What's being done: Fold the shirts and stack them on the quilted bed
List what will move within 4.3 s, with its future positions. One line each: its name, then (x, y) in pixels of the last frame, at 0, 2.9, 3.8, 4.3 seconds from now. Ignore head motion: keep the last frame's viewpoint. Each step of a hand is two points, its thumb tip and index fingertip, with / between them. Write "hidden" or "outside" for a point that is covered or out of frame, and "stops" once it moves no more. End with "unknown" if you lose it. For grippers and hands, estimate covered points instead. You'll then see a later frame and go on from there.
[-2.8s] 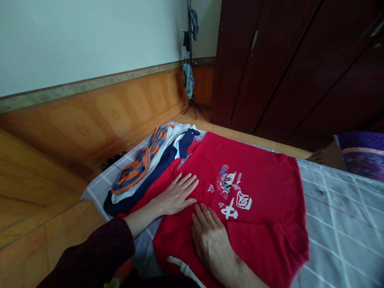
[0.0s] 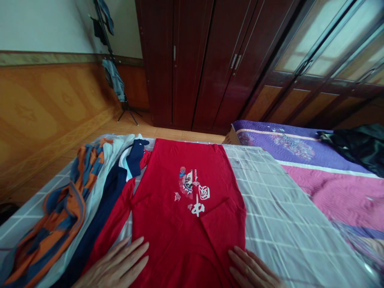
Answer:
red T-shirt with white print: (189, 206) (191, 182) (190, 193) (189, 193)
left hand: (119, 275)/(149, 264) (154, 180)/(151, 174) (147, 176)/(146, 172) (154, 157)/(152, 159)

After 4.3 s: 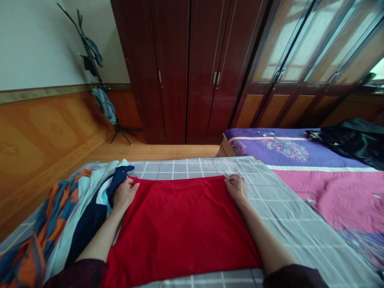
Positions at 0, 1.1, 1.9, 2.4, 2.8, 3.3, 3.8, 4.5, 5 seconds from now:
left hand: (139, 184)/(136, 186) (160, 200)/(161, 193) (168, 237)/(164, 208) (167, 239)/(164, 209) (168, 240)/(164, 209) (174, 259)/(177, 222) (179, 279)/(180, 230) stops
right hand: (225, 179)/(225, 183) (207, 193)/(206, 186) (171, 214)/(172, 197) (195, 218)/(196, 200) (183, 248)/(179, 224) (185, 252)/(176, 228) (187, 263)/(182, 235) (192, 265)/(190, 236) (226, 255)/(225, 228)

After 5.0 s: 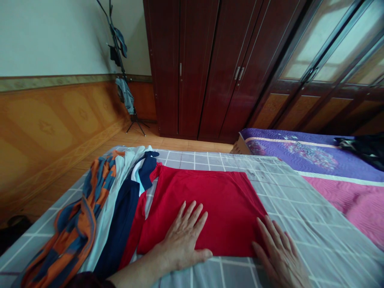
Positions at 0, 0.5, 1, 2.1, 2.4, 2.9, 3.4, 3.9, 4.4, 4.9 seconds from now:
left hand: (208, 255)/(209, 214) (218, 253)/(214, 211) (206, 248)/(208, 212) (189, 197)/(183, 179) (190, 189)/(182, 174) (198, 194)/(199, 181) (190, 188)/(187, 175) (186, 186)/(185, 174) (187, 186)/(182, 172) (178, 179)/(169, 169)
right hand: (253, 243)/(254, 219) (221, 224)/(220, 204) (222, 224)/(221, 205) (223, 225)/(221, 205) (223, 224)/(222, 204) (200, 207)/(196, 190) (221, 191)/(225, 178) (199, 183)/(201, 170) (232, 189)/(236, 178) (256, 210)/(262, 209)

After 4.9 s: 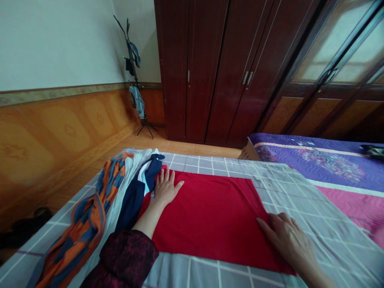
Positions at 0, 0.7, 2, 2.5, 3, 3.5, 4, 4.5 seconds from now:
red T-shirt with white print: (210, 214) (206, 213) (180, 204) (179, 208) (177, 207) (177, 207) (185, 205) (196, 211)
left hand: (181, 182)/(173, 172) (168, 201)/(170, 190) (163, 202)/(167, 190) (161, 211)/(171, 198) (153, 212)/(167, 200) (158, 214)/(167, 199) (166, 220)/(167, 199) (178, 237)/(173, 213)
right hand: (260, 220)/(267, 219) (270, 236)/(265, 234) (155, 215)/(153, 218) (172, 179)/(174, 172) (167, 182)/(170, 173) (201, 251)/(191, 233) (221, 235)/(214, 239) (240, 250)/(230, 244)

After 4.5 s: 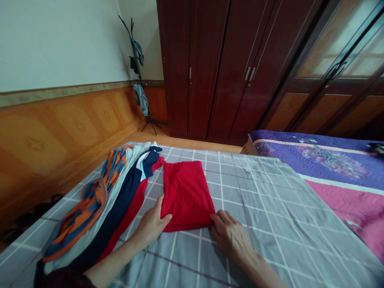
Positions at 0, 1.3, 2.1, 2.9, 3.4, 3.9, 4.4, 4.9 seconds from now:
red T-shirt with white print: (186, 194) (179, 205) stops
left hand: (168, 213)/(165, 195) (201, 193)/(206, 177) (206, 191)/(208, 175) (191, 175)/(193, 166) (176, 174)/(175, 164) (190, 196)/(193, 180) (189, 201)/(191, 182) (174, 198)/(174, 181)
right hand: (219, 225)/(211, 220) (176, 237)/(171, 223) (177, 241)/(172, 223) (179, 243)/(172, 224) (180, 243)/(172, 224) (178, 241)/(176, 236) (176, 245)/(180, 241) (182, 236)/(179, 237)

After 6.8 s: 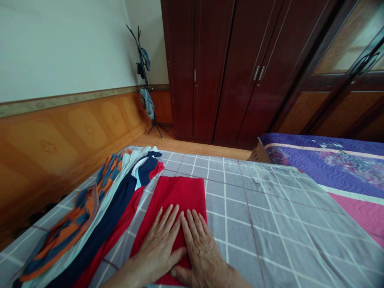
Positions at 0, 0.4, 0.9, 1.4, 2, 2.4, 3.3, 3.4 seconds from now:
left hand: (182, 247)/(183, 215) (172, 217)/(173, 196) (170, 211)/(170, 193) (172, 223)/(172, 200) (174, 258)/(181, 210) (160, 264)/(163, 225) (175, 191)/(178, 180) (177, 189)/(178, 179)
right hand: (176, 271)/(183, 222) (174, 274)/(177, 223) (173, 274)/(178, 223) (174, 272)/(175, 225) (174, 275)/(172, 226) (179, 264)/(179, 222) (205, 274)/(213, 272) (204, 275)/(213, 276)

